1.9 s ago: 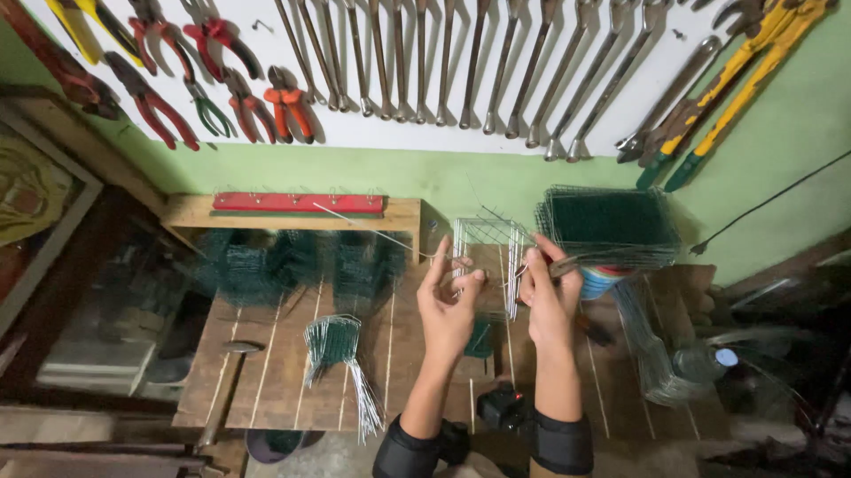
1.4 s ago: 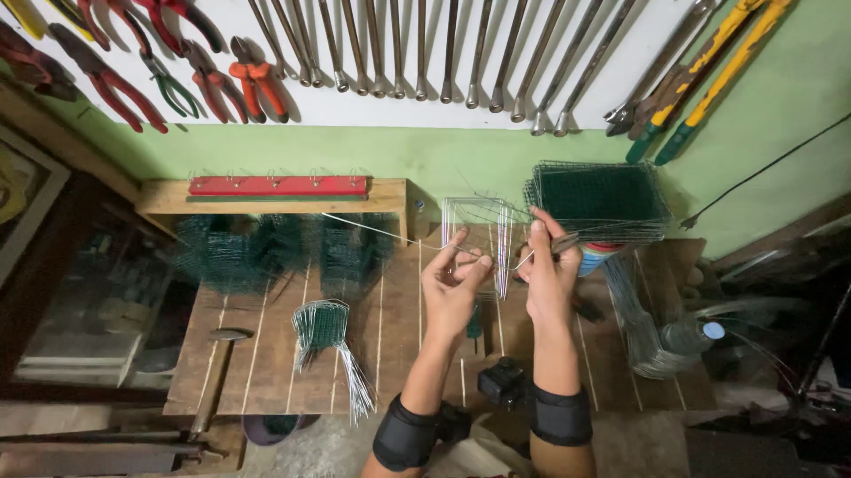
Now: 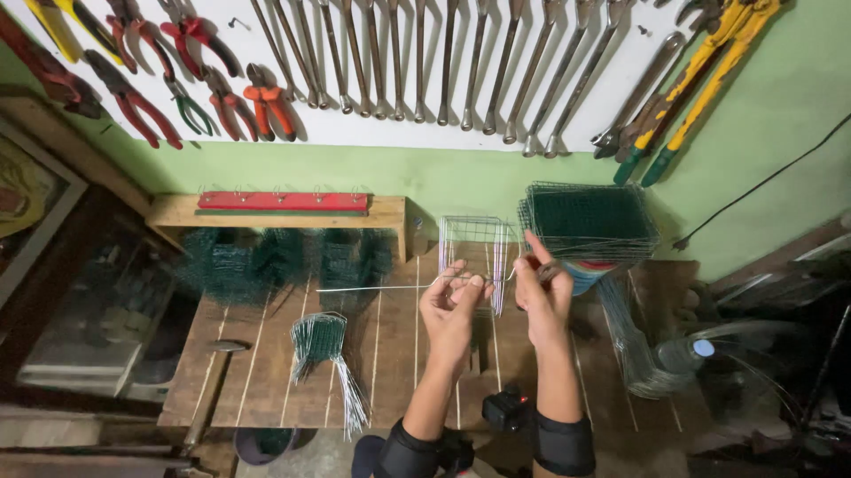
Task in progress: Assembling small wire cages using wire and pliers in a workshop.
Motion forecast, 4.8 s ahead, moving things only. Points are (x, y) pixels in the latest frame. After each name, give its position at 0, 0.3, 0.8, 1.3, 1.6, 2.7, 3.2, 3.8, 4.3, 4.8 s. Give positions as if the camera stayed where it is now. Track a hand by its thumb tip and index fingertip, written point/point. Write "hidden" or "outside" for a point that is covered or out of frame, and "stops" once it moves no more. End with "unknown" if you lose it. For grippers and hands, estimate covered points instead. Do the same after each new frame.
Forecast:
red-handled pliers: (547, 271) (541, 284) (537, 283) (530, 281) (529, 281) (533, 279) (540, 279) (526, 277) (533, 286) (531, 277)
bent silver wire frame: (445, 283) (445, 289) (444, 290) (433, 300) (431, 299) (439, 296) stops
left hand: (476, 281)/(466, 262) (472, 286)/(462, 267) (473, 287)/(467, 272) (467, 289)/(458, 282) (468, 289)/(458, 274) (479, 286)/(470, 271) (479, 281)/(468, 266) (469, 275)/(458, 261) (478, 282)/(470, 265) (471, 278)/(460, 264)
right hand: (521, 264)/(528, 234) (513, 274)/(516, 244) (512, 270)/(516, 239) (505, 267)/(504, 240) (502, 265)/(503, 240) (509, 263)/(510, 235) (513, 265)/(521, 232) (495, 278)/(495, 262) (513, 275)/(507, 272) (500, 275)/(497, 270)

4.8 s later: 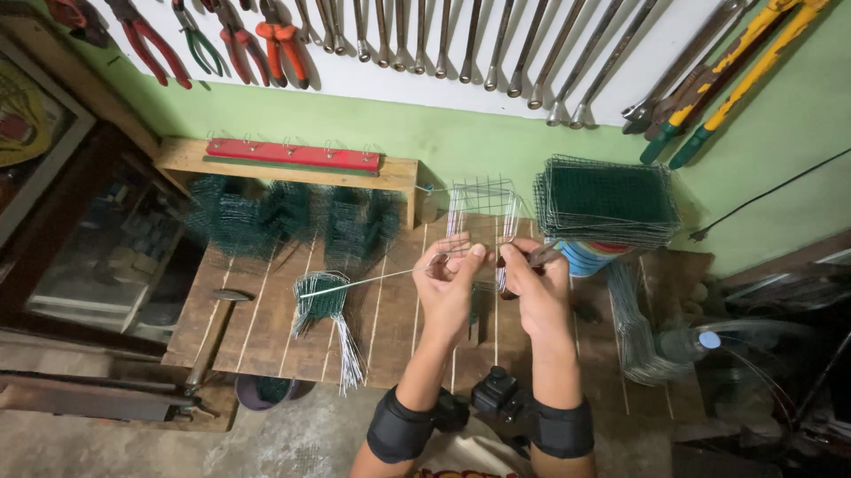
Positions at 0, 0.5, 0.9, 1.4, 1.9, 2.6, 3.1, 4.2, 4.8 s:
red-handled pliers: (539, 258) (534, 253) (531, 252) (534, 216) (478, 253) (479, 247) (484, 261) (488, 271) (484, 270)
bent silver wire frame: (445, 264) (444, 258) (441, 258) (426, 245) (409, 227) (417, 220) (420, 230) (416, 246) (414, 225)
small wire mesh panel: (483, 211) (479, 209) (478, 209) (469, 207) (446, 207) (449, 201) (447, 191) (436, 216) (435, 226)
left hand: (477, 252)/(468, 237) (474, 249)/(465, 235) (473, 250)/(462, 234) (458, 250)/(443, 220) (430, 238)/(431, 213) (435, 235)/(428, 207) (455, 240)/(448, 209) (436, 257)/(425, 231) (439, 259)/(426, 240)
right hand: (507, 252)/(504, 247) (502, 248)/(501, 243) (499, 247)/(497, 245) (504, 206)/(501, 206) (461, 243)/(448, 236) (449, 245)/(451, 232) (467, 237)/(470, 228) (451, 255)/(473, 241) (463, 258)/(458, 261)

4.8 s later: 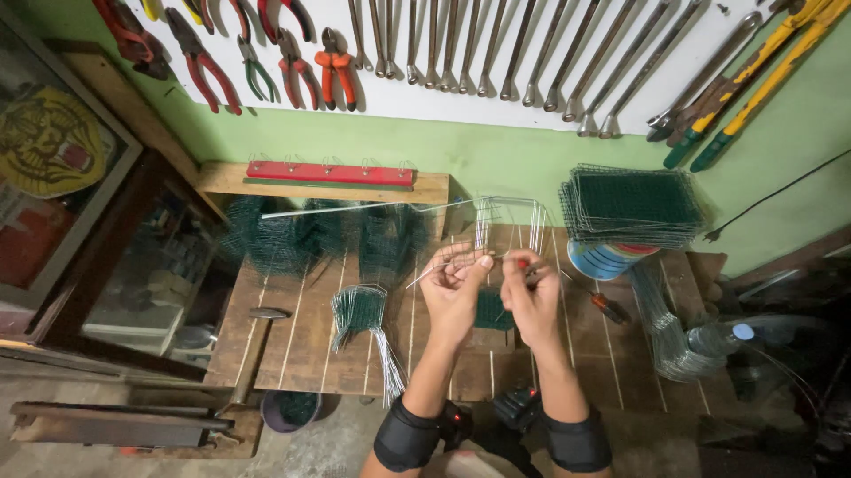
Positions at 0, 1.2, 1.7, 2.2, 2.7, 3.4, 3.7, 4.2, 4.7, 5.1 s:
red-handled pliers: (528, 272) (503, 275) (495, 275) (497, 273) (495, 273) (492, 266) (524, 246) (520, 236) stops
left hand: (486, 263)/(471, 246) (479, 260)/(463, 249) (477, 261)/(462, 252) (480, 263)/(465, 254) (478, 260)/(461, 252) (476, 256)/(463, 253) (477, 262)/(459, 232) (474, 263)/(469, 241) (481, 262)/(474, 244) (487, 263)/(479, 247)
right hand: (508, 262)/(501, 265) (501, 283)/(508, 268) (495, 279)/(483, 285) (503, 276)/(491, 297) (498, 276)/(488, 289) (495, 270)/(490, 278) (494, 258)/(509, 244) (493, 259)/(507, 235) (501, 258)/(509, 231) (503, 256)/(512, 237)

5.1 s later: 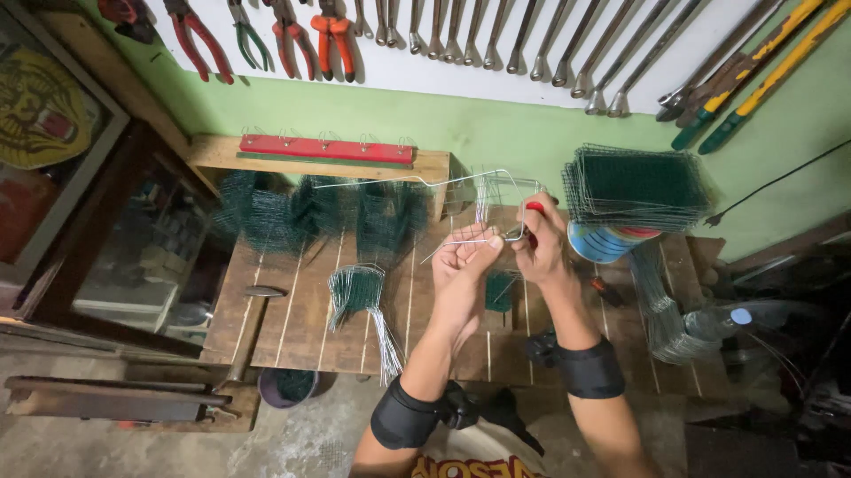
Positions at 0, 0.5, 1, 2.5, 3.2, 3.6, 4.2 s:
red-handled pliers: (532, 219) (535, 225) (537, 223) (549, 261) (546, 256) (516, 250) (517, 252)
small wire mesh panel: (484, 204) (489, 209) (501, 211) (504, 207) (499, 211) (486, 219) (488, 226)
right hand: (510, 236)/(519, 217) (513, 240)/(521, 221) (521, 250)/(522, 221) (519, 249)/(525, 245) (516, 244)/(514, 242) (513, 253)/(503, 242) (515, 255)/(505, 252)

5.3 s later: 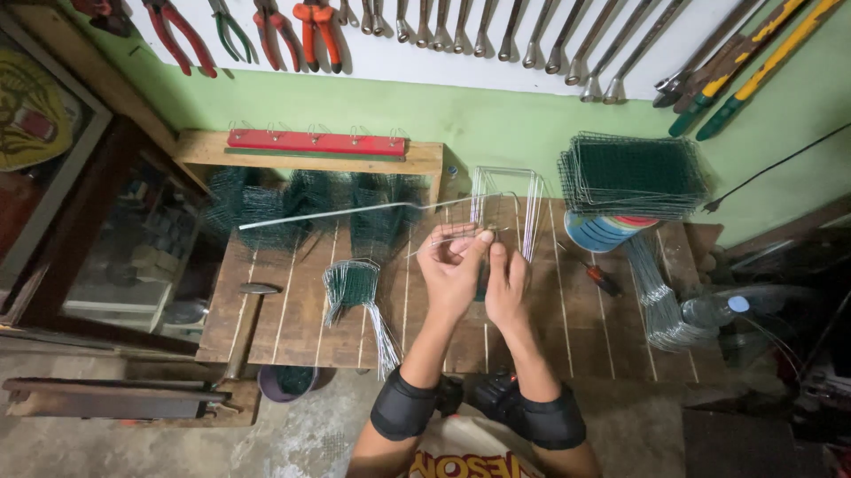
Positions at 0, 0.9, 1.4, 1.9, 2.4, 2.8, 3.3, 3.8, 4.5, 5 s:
red-handled pliers: (501, 243) (533, 229) (527, 241) (555, 228) (568, 240) (571, 248) (571, 241) (546, 224) (553, 228) (562, 225)
bent silver wire frame: (459, 212) (464, 204) (470, 204) (508, 241) (561, 205) (574, 205) (567, 186) (580, 185) (592, 188) (595, 203)
small wire mesh panel: (476, 218) (490, 203) (494, 202) (511, 228) (548, 184) (548, 192) (547, 167) (559, 164) (571, 189) (573, 193)
left hand: (485, 238)/(472, 229) (485, 241)/(483, 231) (488, 242)/(480, 215) (475, 251)/(453, 196) (498, 238)/(490, 201) (525, 232)/(514, 198) (512, 215)/(509, 190) (528, 210)/(528, 185) (532, 216)/(550, 196) (537, 221)/(538, 192)
right hand: (496, 245)/(486, 255) (502, 248)/(521, 229) (500, 243)/(523, 224) (555, 209)/(527, 207) (587, 214)/(569, 206) (581, 225)/(565, 214) (561, 230)/(541, 230) (546, 228)/(536, 230) (551, 222)/(542, 228) (542, 232)/(546, 206)

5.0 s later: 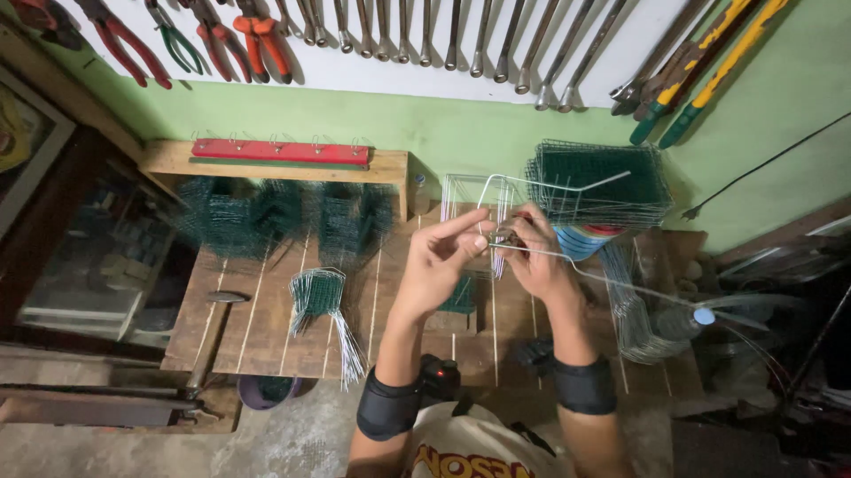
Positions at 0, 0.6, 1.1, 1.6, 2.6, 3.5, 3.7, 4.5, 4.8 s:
red-handled pliers: (513, 240) (526, 241) (524, 240) (523, 249) (578, 223) (490, 229) (485, 241) (477, 249) (481, 252)
bent silver wire frame: (543, 219) (560, 242) (563, 229) (567, 218) (493, 200) (435, 200) (427, 209) stops
small wire mesh panel: (516, 210) (534, 221) (535, 211) (536, 206) (476, 183) (428, 180) (424, 192) stops
left hand: (480, 239)/(482, 208) (496, 256)/(505, 222) (501, 243)/(507, 214) (506, 236)/(507, 212) (479, 220)/(472, 191) (439, 226)/(433, 194) (430, 230)/(427, 203) (423, 228)/(418, 197) (423, 232)/(420, 199)
right hand: (493, 248)/(498, 221) (510, 263)/(501, 226) (511, 253)/(506, 222) (519, 244)/(515, 230) (570, 210)/(551, 212) (480, 214)/(472, 226) (470, 229)/(459, 242) (462, 236)/(449, 232) (467, 240)/(453, 239)

